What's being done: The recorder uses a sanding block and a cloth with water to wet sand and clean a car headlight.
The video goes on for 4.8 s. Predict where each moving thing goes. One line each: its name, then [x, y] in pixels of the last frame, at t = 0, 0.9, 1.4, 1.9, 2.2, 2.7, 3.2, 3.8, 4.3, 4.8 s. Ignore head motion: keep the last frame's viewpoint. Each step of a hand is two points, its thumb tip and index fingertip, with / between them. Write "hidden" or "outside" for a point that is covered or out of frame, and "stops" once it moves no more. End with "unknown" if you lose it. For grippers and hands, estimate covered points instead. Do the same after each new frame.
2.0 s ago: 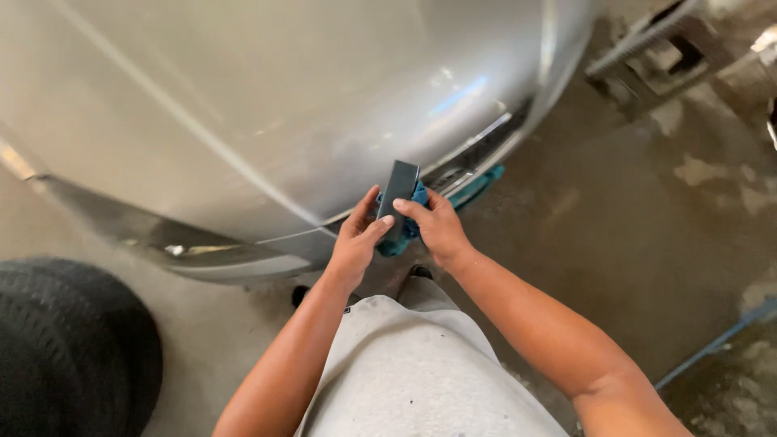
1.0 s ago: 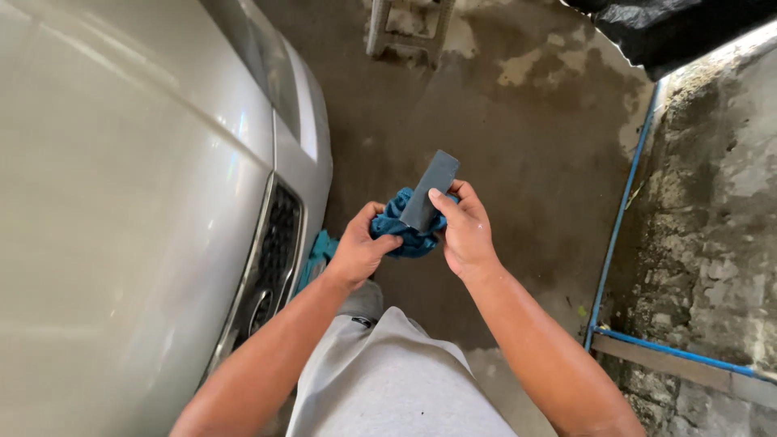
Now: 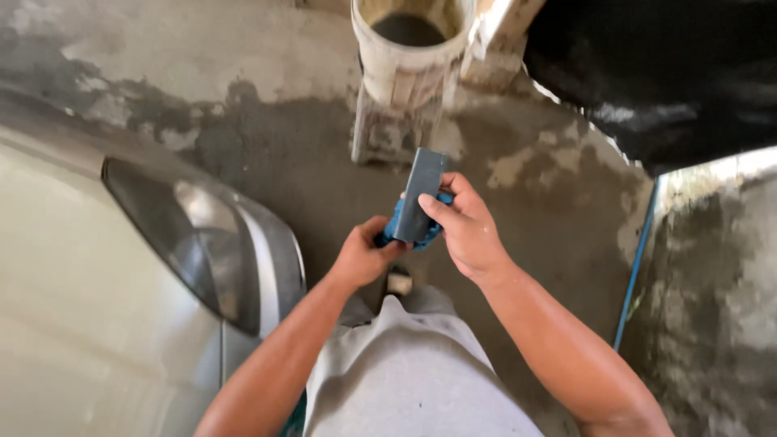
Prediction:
dark gray sanding block: [420, 194] outside [435, 0] [433, 5] [433, 2] [434, 6] outside outside outside [410, 17]
small blue cloth: [410, 226] outside [396, 29] [400, 33] [403, 35] outside outside outside outside [286, 122]
left hand: [408, 247]/[406, 224] outside [407, 38]/[401, 44] [396, 99]/[394, 106] [408, 58]/[410, 45] outside outside outside outside [282, 113]/[267, 116]
right hand: [427, 196]/[424, 184] outside [436, 14]/outside [436, 14]/[441, 2] [436, 13]/[441, 2] [438, 16]/[443, 5] outside outside outside [412, 16]/[408, 9]

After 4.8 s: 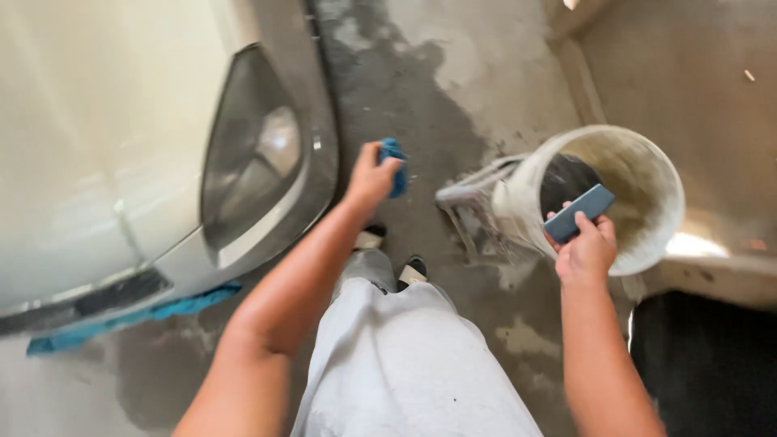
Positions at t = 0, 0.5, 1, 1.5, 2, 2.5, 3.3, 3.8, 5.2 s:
dark gray sanding block: [578, 212] [454, 185] [349, 226] [344, 241] [351, 231] [334, 221] [252, 136] [235, 107] [232, 98]
small blue cloth: [392, 168] [238, 117] [266, 52] [308, 157] [241, 210] [250, 137] [188, 55] [197, 42] [198, 40]
left hand: [396, 161]/[386, 147] [245, 159]/[249, 130] [283, 99]/[286, 72] [264, 165]/[290, 159] [228, 228]/[244, 215] [220, 169]/[249, 154] [188, 88]/[184, 58] [203, 71]/[196, 43] [201, 73]/[199, 39]
right hand: [580, 215]/[586, 205] [453, 185]/[461, 177] [347, 229]/[354, 220] [344, 243]/[350, 235] [352, 233]/[356, 223] [334, 224]/[339, 212] [251, 144]/[255, 128] [219, 119]/[247, 97] [213, 111]/[236, 80]

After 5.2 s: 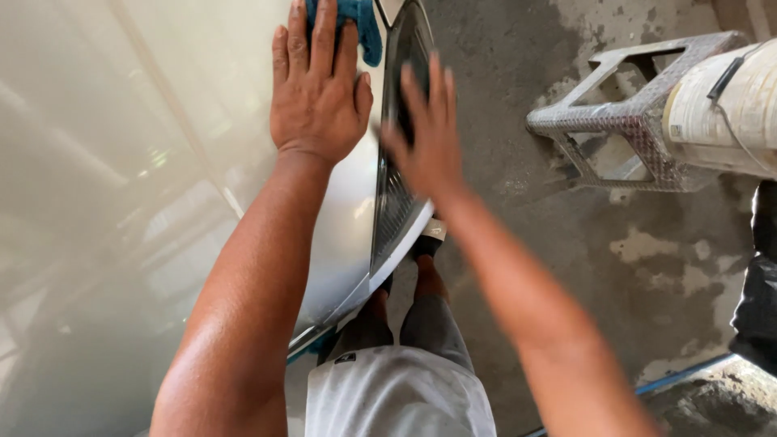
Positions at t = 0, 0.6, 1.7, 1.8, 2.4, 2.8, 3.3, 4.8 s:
dark gray sanding block: [404, 100] [402, 93] [432, 55] [437, 53] [415, 39] [402, 160] [397, 203] [449, 104]
right hand: [379, 126]/[405, 69] [379, 116]/[401, 62] [414, 88]/[438, 48] [421, 86]/[442, 50] [388, 83]/[421, 27] [368, 191]/[394, 140] [372, 246]/[386, 203] [456, 112]/[443, 99]

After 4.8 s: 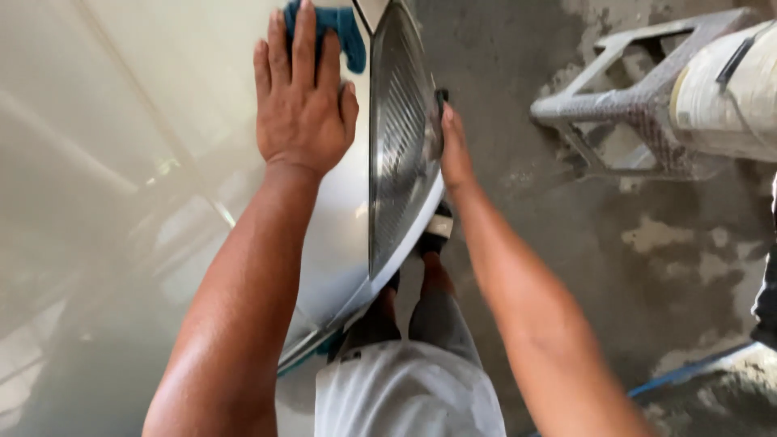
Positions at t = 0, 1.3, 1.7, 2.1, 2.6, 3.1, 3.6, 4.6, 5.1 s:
dark gray sanding block: [442, 104] [446, 113] [424, 188] [413, 235] [428, 201] [419, 141] [400, 89] [399, 158] [395, 197]
small blue cloth: [328, 30] [335, 44] [336, 39] [334, 41] [334, 43] [332, 41] [334, 46] [331, 35] [330, 31]
right hand: [449, 113]/[437, 99] [446, 135]/[453, 113] [435, 183]/[441, 175] [416, 230]/[414, 218] [432, 204]/[425, 192] [392, 167]/[431, 128] [369, 139]/[398, 85] [368, 199]/[392, 149] [369, 243]/[387, 194]

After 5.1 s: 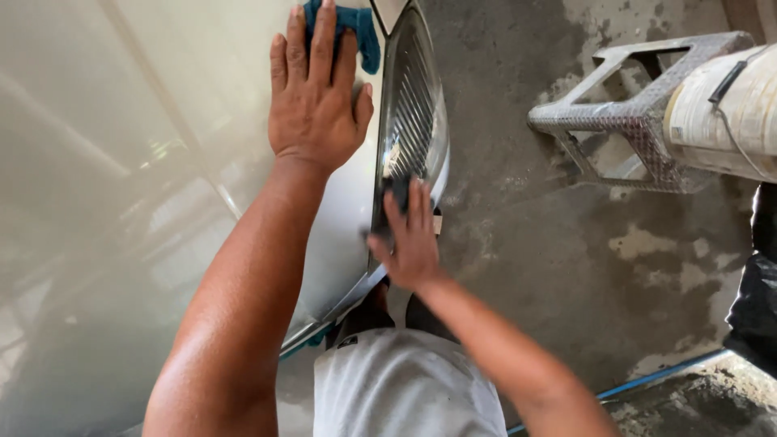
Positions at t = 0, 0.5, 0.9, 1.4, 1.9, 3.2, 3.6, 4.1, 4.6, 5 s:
dark gray sanding block: [398, 197] [404, 189] [437, 57] [443, 88] [444, 82] [403, 101] [409, 79] [410, 128] [393, 229] [394, 129]
small blue cloth: [346, 30] [342, 29] [340, 27] [341, 31] [342, 28] [339, 33] [341, 29] [341, 31] [347, 45] [361, 61]
right hand: [370, 241]/[390, 193] [383, 234]/[401, 187] [434, 88]/[436, 59] [453, 99]/[440, 86] [451, 93]/[438, 76] [375, 136]/[393, 79] [392, 106]/[416, 56] [382, 158]/[409, 107] [360, 269]/[383, 224] [356, 170]/[391, 116]

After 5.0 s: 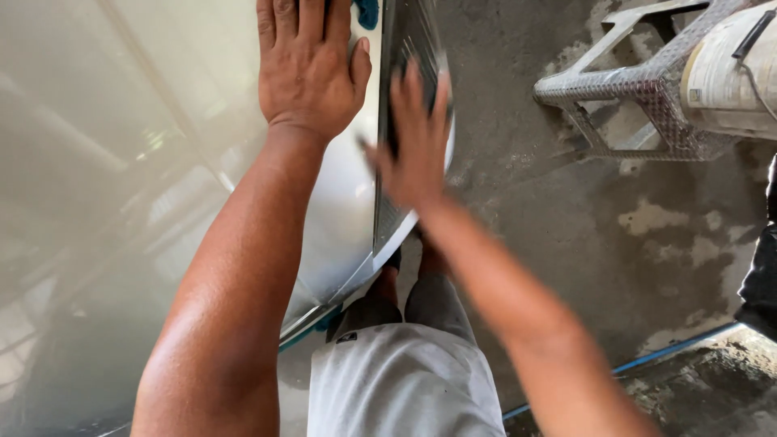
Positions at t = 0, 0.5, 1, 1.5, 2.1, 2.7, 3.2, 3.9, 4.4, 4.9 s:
dark gray sanding block: [401, 91] [418, 56] [415, 168] [416, 188] [416, 206] [406, 203] [394, 200] [450, 74] [445, 84] [438, 16]
small blue cloth: [363, 12] [368, 12] [374, 13] [366, 3] [367, 8] [370, 8] outside outside outside outside
right hand: [362, 139]/[398, 77] [391, 99]/[421, 46] [384, 188]/[428, 152] [421, 198]/[398, 187] [429, 187]/[403, 180] [422, 191]/[397, 183] [366, 217]/[410, 191] [436, 91]/[464, 67] [427, 106]/[452, 79] [460, 32]/[439, 20]

